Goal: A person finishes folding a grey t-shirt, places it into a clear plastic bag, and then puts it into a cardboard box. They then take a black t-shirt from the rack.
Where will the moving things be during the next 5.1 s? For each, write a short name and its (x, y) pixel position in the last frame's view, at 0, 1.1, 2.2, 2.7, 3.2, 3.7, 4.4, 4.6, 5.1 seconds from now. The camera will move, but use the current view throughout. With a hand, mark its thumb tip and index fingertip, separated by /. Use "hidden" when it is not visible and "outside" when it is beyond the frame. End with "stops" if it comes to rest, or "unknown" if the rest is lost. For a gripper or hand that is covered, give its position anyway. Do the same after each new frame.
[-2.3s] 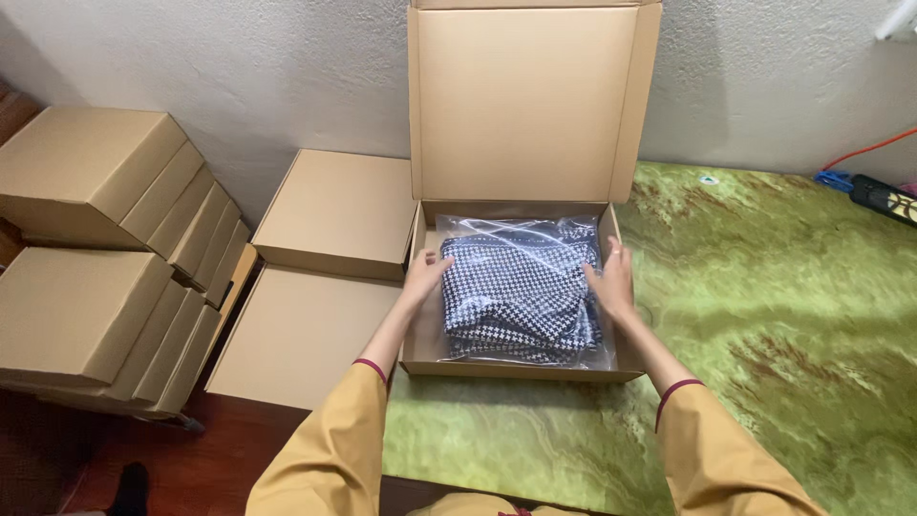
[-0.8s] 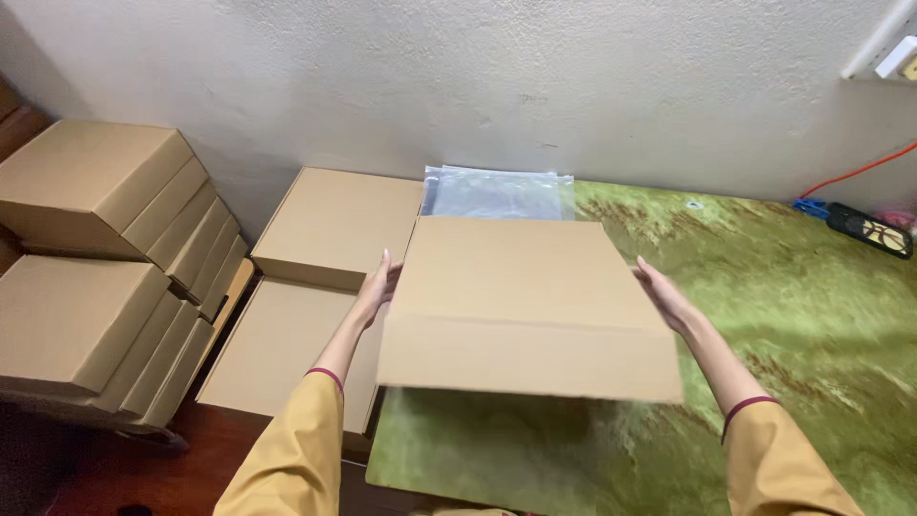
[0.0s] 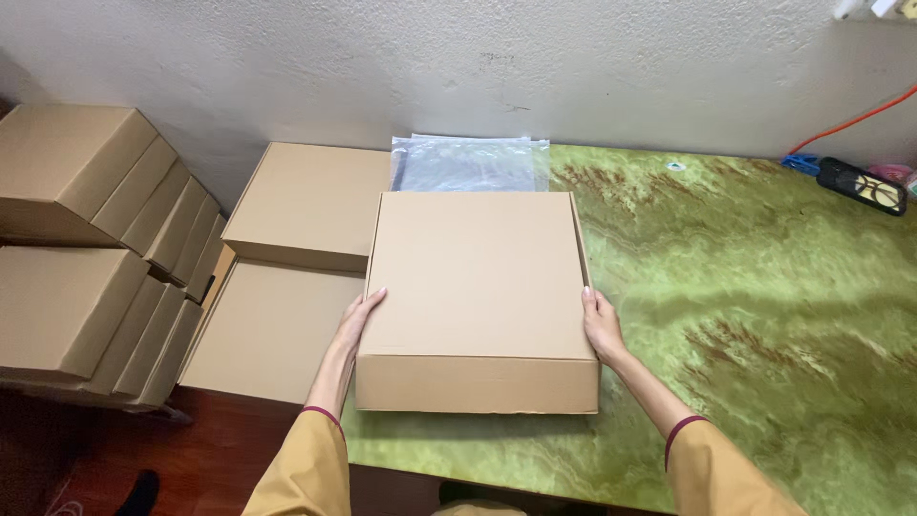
cardboard box: (479, 294) (710, 297) (733, 297) (725, 297) (724, 291) (715, 281) (728, 296) (706, 311) (455, 340)
left hand: (390, 286)/(379, 286) (632, 303)/(594, 293) (649, 355)/(612, 348) (642, 358)/(602, 353) (636, 373)/(598, 338) (600, 381)/(615, 335) (659, 357)/(626, 352) (625, 371)/(610, 367) (306, 438)/(317, 417)
right hand: (588, 289)/(577, 292) (826, 298)/(817, 300) (856, 370)/(834, 378) (854, 368)/(852, 376) (816, 382)/(848, 355) (800, 379)/(840, 344) (853, 349)/(830, 346) (834, 377)/(811, 370) (592, 405)/(583, 392)

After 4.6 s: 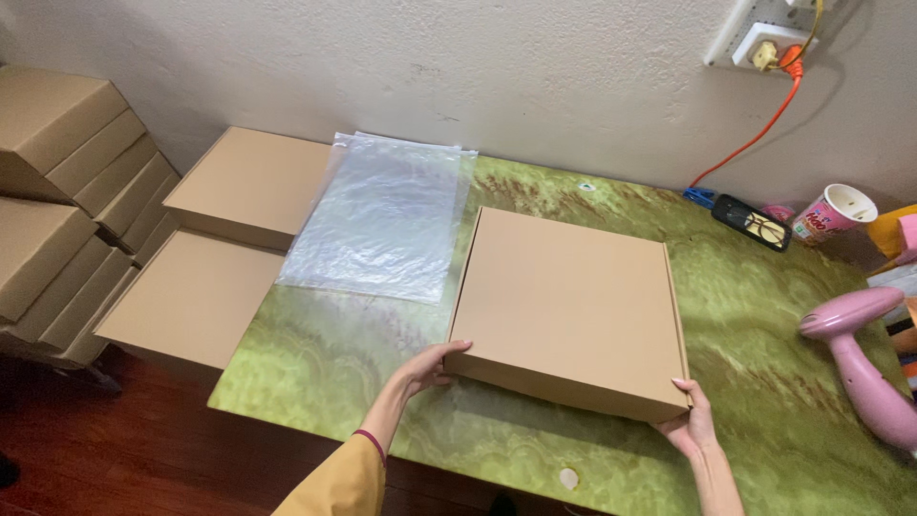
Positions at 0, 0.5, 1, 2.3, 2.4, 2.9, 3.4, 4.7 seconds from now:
cardboard box: (567, 308) (317, 298) (157, 253) (164, 284) (164, 285) (168, 289) (168, 289) hidden
left hand: (470, 345)/(470, 347) (139, 353)/(178, 353) outside/(18, 300) (69, 277)/(92, 277) (79, 272)/(101, 278) outside outside unknown
right hand: (676, 381)/(663, 376) (436, 374)/(441, 367) (269, 310)/(284, 312) (222, 323)/(254, 330) (214, 317)/(249, 322) (175, 232)/(177, 229) outside unknown

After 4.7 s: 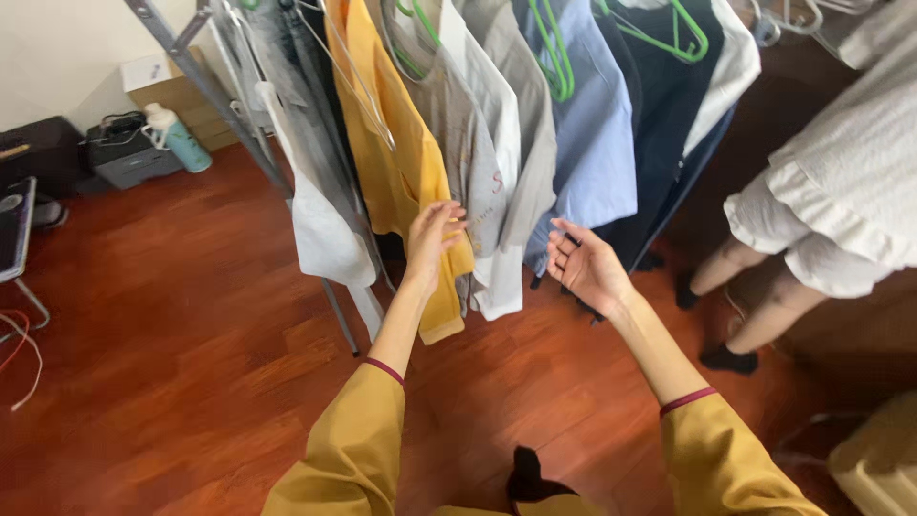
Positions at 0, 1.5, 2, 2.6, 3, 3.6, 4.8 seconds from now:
grey t-shirt: (324, 222) (324, 222) (344, 185) (322, 174) (296, 172) (296, 181) (280, 157)
yellow polo shirt: (401, 158) (411, 151) (411, 154) (431, 146) stops
left hand: (448, 205)/(457, 205) (368, 155)/(369, 157) (375, 189)/(378, 194) (372, 167)/(368, 166) (317, 173)/(320, 165) (284, 97)/(286, 98) (302, 195)/(306, 180)
right hand: (568, 227)/(553, 222) (460, 132)/(462, 125) (466, 140)/(470, 133) (363, 153)/(358, 130) (305, 147)/(303, 130) (298, 141)/(313, 153) (260, 109)/(273, 126)

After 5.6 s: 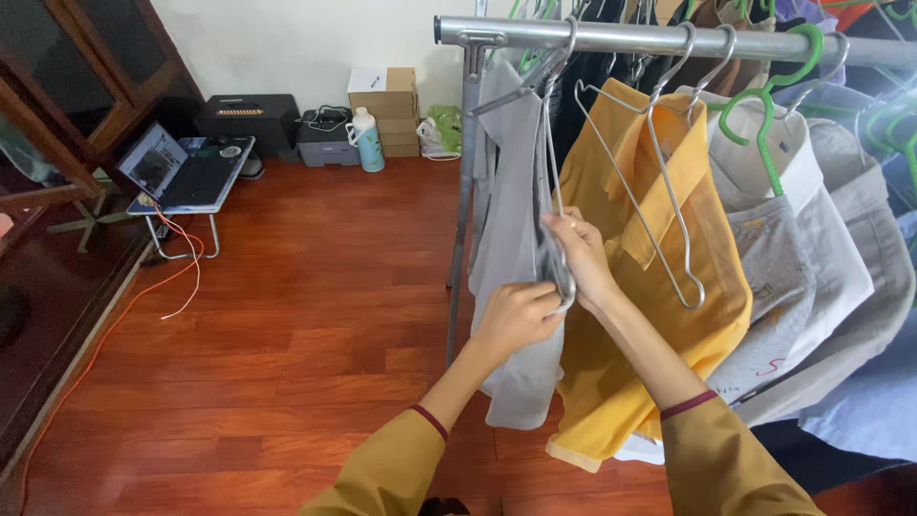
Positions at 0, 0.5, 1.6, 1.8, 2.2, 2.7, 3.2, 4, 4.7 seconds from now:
grey t-shirt: (516, 258) (540, 277) (564, 321) (576, 312) (589, 329) (576, 396) outside outside hidden
metal wire hanger: (553, 165) (585, 177) (545, 163) (545, 163) (545, 163) (545, 163) (545, 163) hidden hidden
left hand: (558, 307)/(546, 314) (599, 247)/(596, 265) (572, 217)/(566, 223) (581, 235)/(574, 236) (591, 244)/(586, 247) (638, 339)/(625, 326) outside/(722, 513) outside unknown
right hand: (547, 219)/(552, 244) (615, 217)/(573, 216) (634, 277)/(625, 262) (647, 289)/(641, 277) (644, 299)/(645, 289) (712, 463)/(722, 448) outside unknown

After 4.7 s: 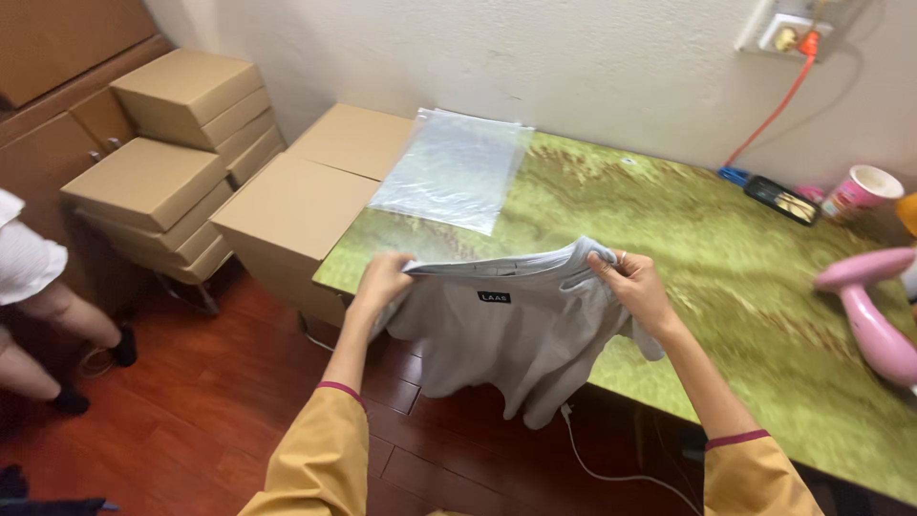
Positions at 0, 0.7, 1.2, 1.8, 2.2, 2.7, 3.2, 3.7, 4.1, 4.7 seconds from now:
grey t-shirt: (502, 327) (496, 351) (550, 362) (610, 345) (622, 317) (624, 266) (616, 251) (621, 237) (611, 250) (613, 250)
left hand: (413, 277)/(419, 269) (415, 273)/(420, 274) (479, 250)/(483, 247) (540, 235)/(540, 234) (565, 193)/(566, 194) (578, 156)/(577, 159) (604, 213)/(595, 199) (604, 203)/(590, 191) stops
right hand: (593, 257)/(588, 271) (649, 310)/(637, 316) (721, 328)/(712, 325) (757, 299)/(751, 301) (759, 242)/(751, 241) (734, 191)/(730, 190) (680, 235)/(698, 223) (687, 230)/(701, 219) (730, 254)/(745, 250) (789, 242)/(795, 243)

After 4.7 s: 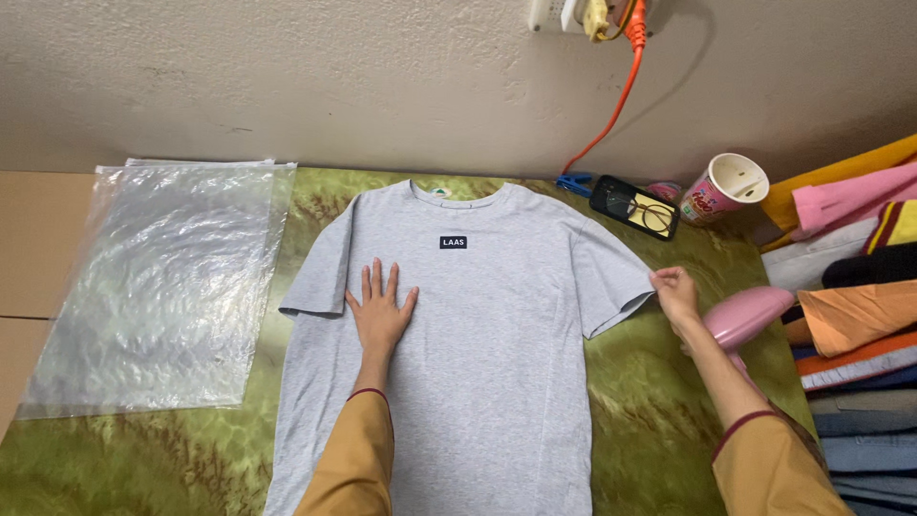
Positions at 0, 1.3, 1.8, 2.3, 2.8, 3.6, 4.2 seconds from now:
left hand: (417, 290)/(396, 268) (405, 292)/(386, 270) (319, 293)/(298, 263) (295, 271)/(298, 267) (261, 254)/(227, 245) (244, 244)/(227, 226) (331, 222)/(319, 203)
right hand: (654, 274)/(660, 271) (510, 319)/(523, 289) (463, 317)/(480, 293) stops

